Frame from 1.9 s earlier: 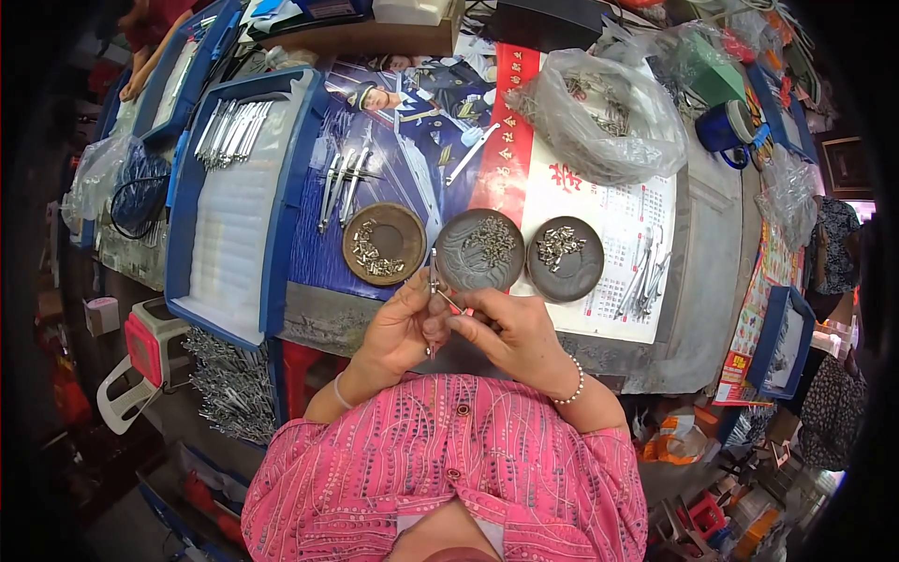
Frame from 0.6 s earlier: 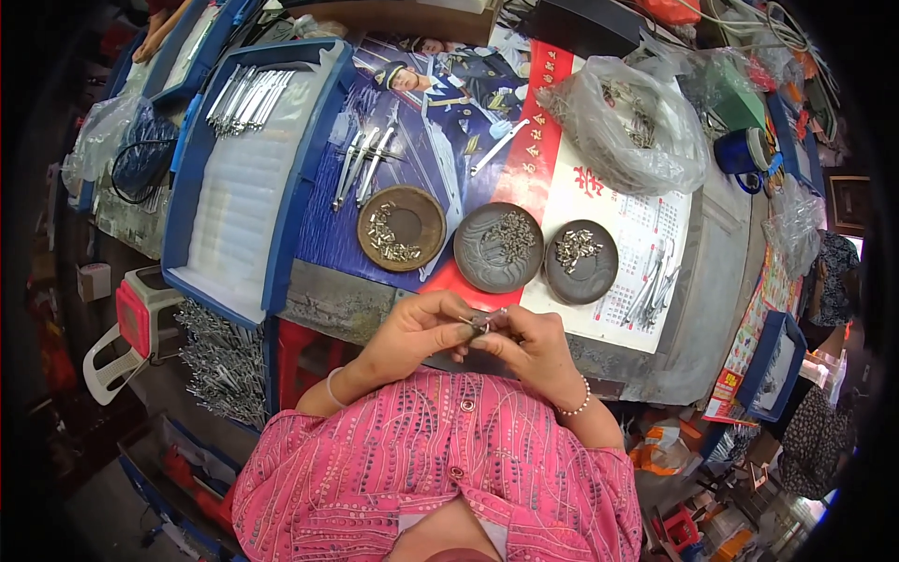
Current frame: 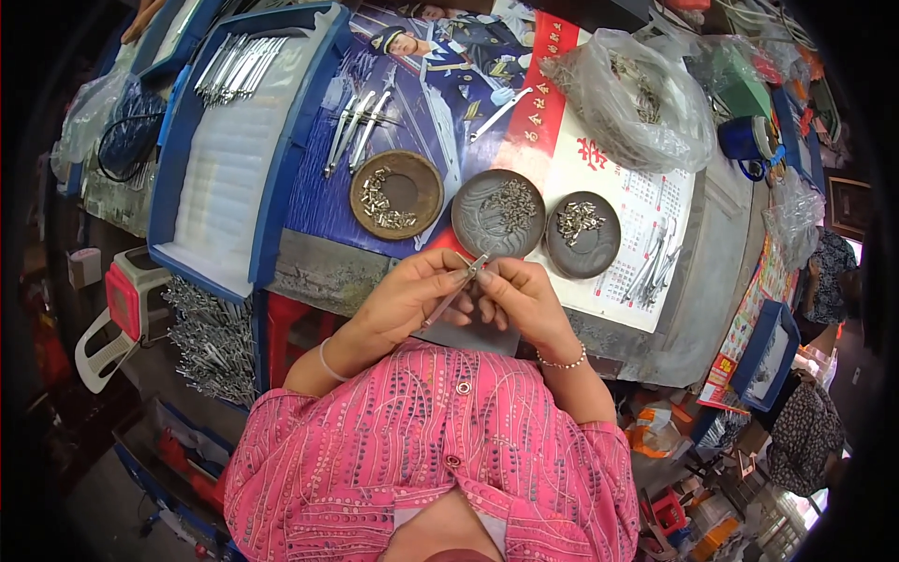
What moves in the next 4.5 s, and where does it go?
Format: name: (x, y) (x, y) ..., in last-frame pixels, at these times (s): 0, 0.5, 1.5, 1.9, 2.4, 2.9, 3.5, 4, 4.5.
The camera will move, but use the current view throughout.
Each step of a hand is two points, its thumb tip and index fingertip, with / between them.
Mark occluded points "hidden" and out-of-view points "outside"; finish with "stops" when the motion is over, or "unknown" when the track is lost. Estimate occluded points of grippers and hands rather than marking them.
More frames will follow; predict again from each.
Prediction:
silver metal drafting compass: (458, 289) (437, 276) (340, 120) (338, 134) stops
left hand: (460, 273)/(472, 275) (440, 264)/(451, 254) (345, 129)/(341, 109) (366, 201)/(369, 176) (403, 239)/(407, 221) (432, 264)/(439, 247) (448, 279)/(460, 265) (451, 286)/(460, 270) (459, 287)/(469, 273)
right hand: (484, 271)/(478, 294) (478, 269)/(472, 286) (515, 262)/(520, 254) (512, 242)/(511, 226) (519, 248)/(518, 236) (520, 252)/(520, 239) (520, 254)/(517, 239) (520, 243)/(518, 230) (528, 258)/(522, 239)

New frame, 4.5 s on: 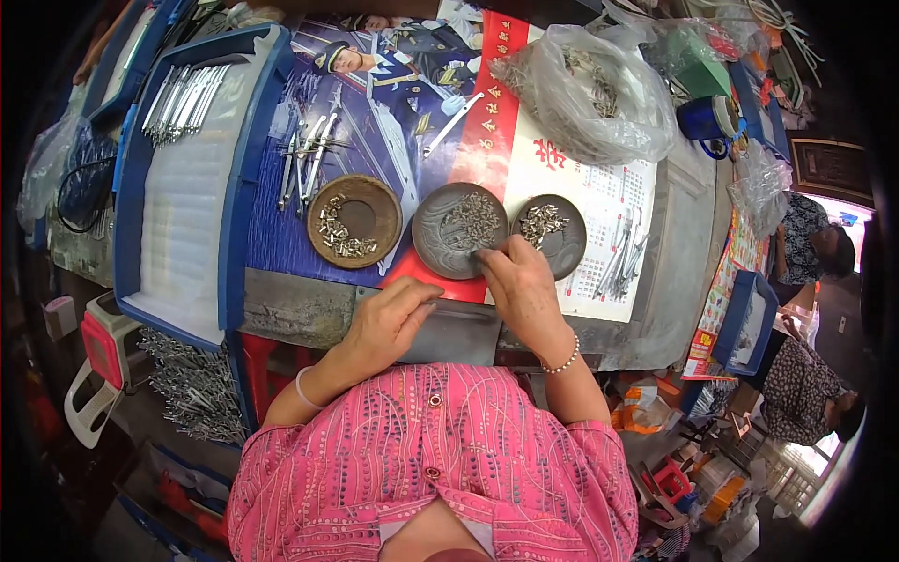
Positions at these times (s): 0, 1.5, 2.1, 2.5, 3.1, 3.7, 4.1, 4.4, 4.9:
thin threaded metal pin: hidden hidden hidden (492, 260) (488, 265) (466, 267) (417, 286) (396, 312) (351, 301)
left hand: (429, 309)/(437, 294) (428, 281)/(436, 255) (455, 275)/(462, 251) (481, 275)/(489, 254) (479, 279)/(491, 256) (459, 277)/(460, 268) (415, 291)/(414, 288) (396, 316)/(396, 314) (343, 304)/(351, 300)
right hand: (495, 269)/(487, 251) (474, 269)/(482, 257) (488, 256)/(487, 250) (501, 264)/(506, 258) (496, 266)/(489, 261) (478, 280)/(475, 276) (477, 264)/(475, 256) (420, 246)/(420, 233) (354, 202)/(357, 192)

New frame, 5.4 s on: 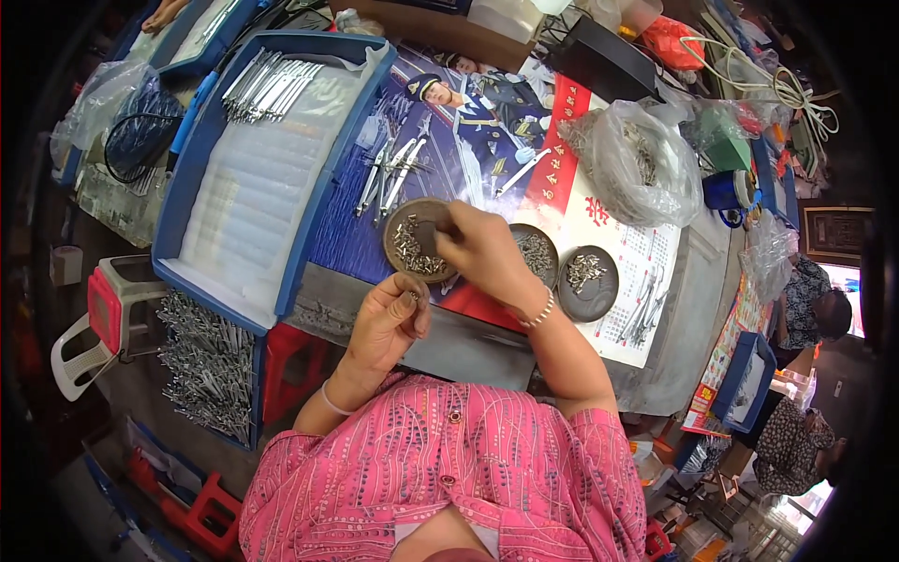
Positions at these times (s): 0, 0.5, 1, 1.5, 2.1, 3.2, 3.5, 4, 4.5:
thin threaded metal pin: (419, 296) (448, 307) hidden hidden hidden (507, 329) hidden hidden hidden
small silver metal nut: (437, 232) (454, 313) (467, 327) (466, 322) (469, 316) (511, 328) hidden hidden hidden
left hand: (409, 296)/(415, 295) (443, 306)/(449, 300) (466, 327)/(466, 327) (460, 322)/(465, 320) (464, 314)/(469, 314) (505, 332)/(505, 323) (516, 322)/(530, 307) (533, 321)/(528, 309) (530, 334)/(524, 334)
right hand: (446, 240)/(451, 226) (465, 321)/(473, 287) (495, 333)/(499, 304) (731, 523)/(769, 523) (648, 465)/(672, 459) (515, 331)/(512, 327) (530, 319)/(527, 316) (533, 327)/(540, 317) (536, 342)/(538, 335)

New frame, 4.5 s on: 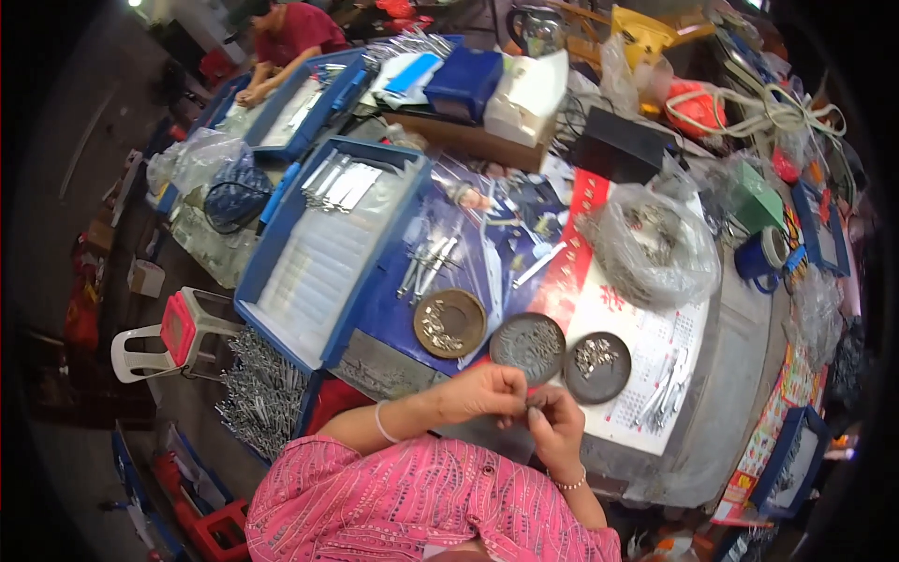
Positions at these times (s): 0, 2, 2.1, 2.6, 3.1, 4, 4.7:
silver metal drafting compass: hidden (492, 377) (490, 380) (502, 380) (496, 385) (514, 396) (495, 399)
left hand: (522, 403)/(519, 403) (497, 363)/(508, 369) (490, 356)/(505, 364) (499, 359)/(515, 363) (493, 363)/(508, 368) (518, 380)/(524, 388) (509, 368)/(517, 378)
right hand: (530, 412)/(532, 406) (541, 374)/(533, 368) (525, 371)/(520, 368) (527, 365)/(523, 360) (519, 371)/(518, 365) (523, 395)/(534, 390) (508, 442)/(504, 433)

